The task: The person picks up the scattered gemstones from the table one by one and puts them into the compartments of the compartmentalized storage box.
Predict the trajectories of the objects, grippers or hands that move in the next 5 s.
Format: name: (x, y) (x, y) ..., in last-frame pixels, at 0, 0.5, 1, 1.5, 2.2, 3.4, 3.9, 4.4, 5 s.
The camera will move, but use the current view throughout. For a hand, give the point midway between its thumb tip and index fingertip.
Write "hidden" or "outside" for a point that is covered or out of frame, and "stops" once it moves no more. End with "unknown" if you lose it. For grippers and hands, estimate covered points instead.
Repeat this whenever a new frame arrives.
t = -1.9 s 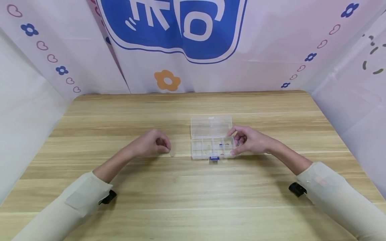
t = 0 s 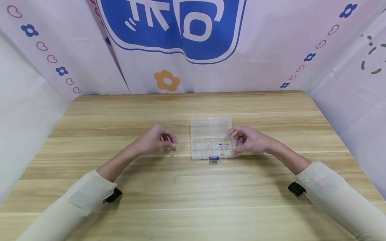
small pale lilac gemstone: (176, 145) (179, 144) (183, 143) (188, 142) (191, 142) (197, 139) (200, 144) stops
left hand: (170, 145) (173, 145) (178, 144) (182, 143) (185, 143) (191, 140) (187, 139) (176, 142) (169, 150)

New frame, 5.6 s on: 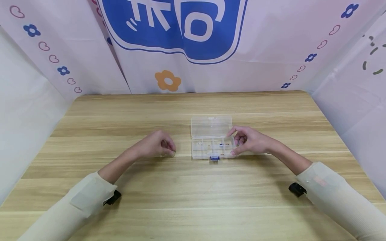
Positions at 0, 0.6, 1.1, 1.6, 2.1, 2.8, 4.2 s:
small clear whitish gemstone: (174, 154) (173, 153) (175, 151) (179, 149) (181, 148) (183, 147) (194, 147)
left hand: (169, 153) (167, 154) (169, 152) (172, 149) (175, 149) (177, 148) (188, 147)

